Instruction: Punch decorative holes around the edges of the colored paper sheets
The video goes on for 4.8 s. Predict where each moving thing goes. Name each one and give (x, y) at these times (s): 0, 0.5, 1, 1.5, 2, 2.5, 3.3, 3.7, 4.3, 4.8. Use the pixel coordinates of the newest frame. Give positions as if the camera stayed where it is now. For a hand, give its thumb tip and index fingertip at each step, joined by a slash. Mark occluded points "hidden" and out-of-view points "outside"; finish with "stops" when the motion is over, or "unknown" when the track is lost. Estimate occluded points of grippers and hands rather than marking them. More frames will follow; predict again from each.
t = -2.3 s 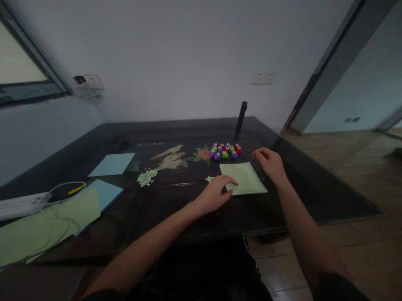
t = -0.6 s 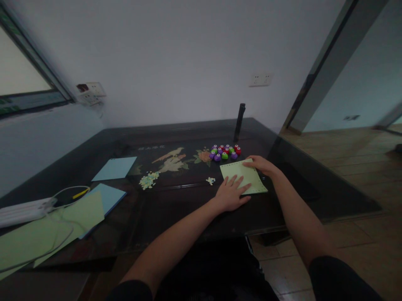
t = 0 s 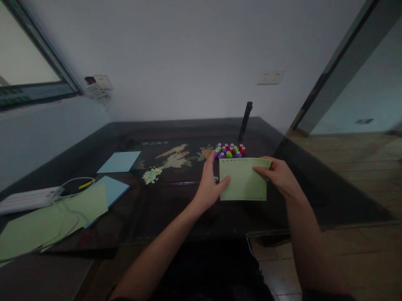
stack of light green paper sheets: (244, 179) (219, 194) (220, 200) (219, 201) (218, 199) (218, 199) (216, 196) (214, 196) (187, 180) (188, 184)
light green sheet with punched border: (244, 179) (219, 196) (220, 202) (219, 203) (218, 201) (218, 200) (216, 198) (214, 196) (187, 180) (188, 184)
left hand: (230, 177)/(218, 152) (201, 197)/(198, 189) (200, 205)/(190, 185) (197, 202)/(188, 184) (198, 201)/(192, 186) (201, 204)/(197, 193) (201, 204)/(198, 197) (196, 200)/(196, 194) (172, 182)/(172, 173) (173, 186)/(174, 179)
right hand: (253, 168)/(253, 164) (230, 193)/(229, 189) (236, 198)/(243, 181) (237, 197)/(241, 182) (236, 197)/(240, 185) (231, 202)/(233, 189) (229, 204)/(230, 195) (227, 204)/(227, 198) (233, 204)/(232, 193) (232, 204)/(231, 194)

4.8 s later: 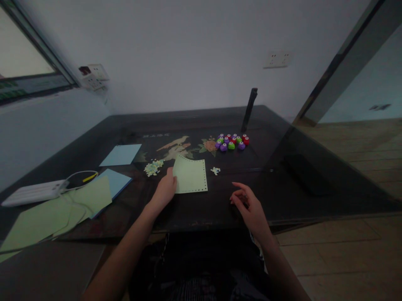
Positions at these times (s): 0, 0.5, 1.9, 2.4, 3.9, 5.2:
bunch of small colorful craft punches: (232, 143) (232, 143) (231, 142) (230, 142) (187, 149) (187, 150)
left hand: (175, 178)/(176, 171) (175, 179)/(174, 168) (229, 139)/(229, 135) (229, 140)/(229, 137) (185, 146)/(189, 143) (208, 224)/(201, 224)
right hand: (235, 196)/(233, 185) (234, 196)/(233, 186) (233, 137)/(233, 132) (231, 139)/(230, 136) (188, 149)/(189, 142) (218, 218)/(222, 217)

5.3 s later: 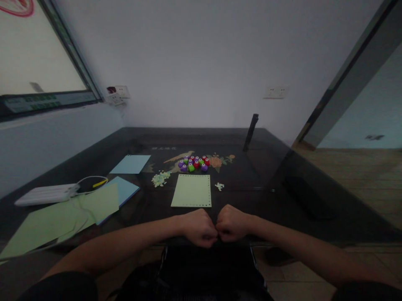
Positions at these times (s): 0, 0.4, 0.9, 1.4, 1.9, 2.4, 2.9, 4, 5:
left hand: (212, 240)/(205, 240) (212, 240)/(206, 240) (212, 236)/(207, 237) (212, 234)/(208, 236) (214, 233)/(208, 236) (213, 232)/(208, 235) (213, 228)/(208, 231) (196, 169)/(199, 168) (190, 187)/(188, 174)
right hand: (221, 234)/(225, 235) (221, 234)/(225, 235) (220, 232)/(223, 232) (219, 231)/(225, 231) (218, 230)/(224, 231) (218, 229)/(223, 230) (217, 226)/(222, 227) (213, 176)/(214, 181) (204, 185)/(206, 174)

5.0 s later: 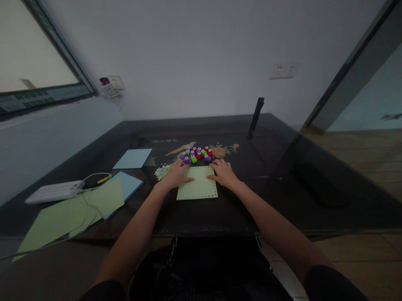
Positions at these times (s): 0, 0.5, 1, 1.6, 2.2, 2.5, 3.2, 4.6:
light green sheet with punched border: (197, 182) (197, 182) (197, 180) (207, 168) (211, 171) (205, 161) (186, 147) (204, 145)
small red craft punch: (210, 152) (210, 152) (210, 152) hidden hidden hidden (214, 153) (225, 167)
left hand: (193, 179)/(190, 166) (193, 180)/(190, 168) (190, 170)/(189, 161) (196, 169)/(197, 172) (200, 177)/(195, 183) (196, 168)/(191, 177) (186, 157)/(185, 163) (210, 163)/(209, 162)
right hand: (208, 177)/(209, 166) (210, 174)/(209, 168) (212, 167)/(210, 167) (223, 154)/(224, 153) (224, 153)/(226, 152) (230, 148)/(228, 151) (213, 152)/(213, 153) (225, 166)/(225, 163)

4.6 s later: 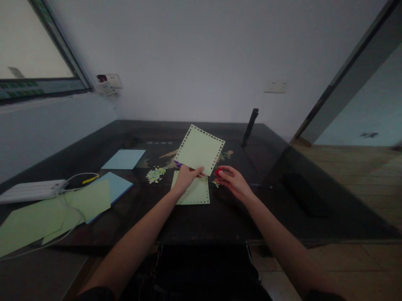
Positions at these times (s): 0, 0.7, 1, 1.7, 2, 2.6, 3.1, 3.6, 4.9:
light green sheet with punched border: (200, 150) (202, 150) (205, 152) (206, 154) (206, 153) (207, 154) (206, 154) (207, 154) (210, 155)
left hand: (205, 169)/(203, 168) (206, 171)/(205, 169) (207, 173)/(206, 173) (209, 174)/(207, 175) (208, 174)/(206, 175) (209, 175)/(207, 176) (210, 175)/(208, 175) (209, 176)/(209, 174) (211, 175)/(210, 172)
right hand: (219, 173)/(220, 169) (217, 174)/(217, 170) (214, 178)/(215, 173) (213, 179)/(213, 176) (213, 179)/(213, 176) (213, 179)/(213, 176) (213, 179)/(213, 177) (213, 180)/(214, 178) (215, 179)/(218, 178)

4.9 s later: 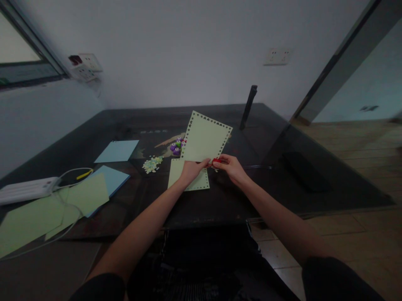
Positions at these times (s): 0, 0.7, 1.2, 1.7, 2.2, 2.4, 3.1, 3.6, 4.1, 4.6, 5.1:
light green sheet with punched border: (206, 139) (206, 139) (199, 135) (201, 136) (202, 135) (201, 134) (190, 128) (188, 129) (190, 129) (194, 131) (207, 141)
small red craft punch: (216, 161) (215, 160) (217, 159) (222, 156) (223, 155) (223, 156) (221, 156) (225, 151) (236, 140) (235, 142) hidden
left hand: (209, 160)/(207, 157) (207, 158)/(208, 162) (204, 156)/(206, 160) (205, 156)/(207, 161) (205, 155)/(206, 160) (205, 155)/(205, 158) (194, 147)/(196, 154) (192, 147)/(194, 155) (194, 149)/(195, 155) (197, 150)/(198, 158) (203, 158)/(200, 164)
right hand: (212, 164)/(216, 163) (212, 164)/(213, 160) (216, 159)/(215, 157) (224, 150)/(220, 155) (224, 150)/(221, 154) (223, 151)/(221, 155) (220, 153)/(219, 153) (221, 155)/(221, 148) (232, 141)/(234, 140) (230, 144)/(232, 140) (231, 133)/(228, 133)

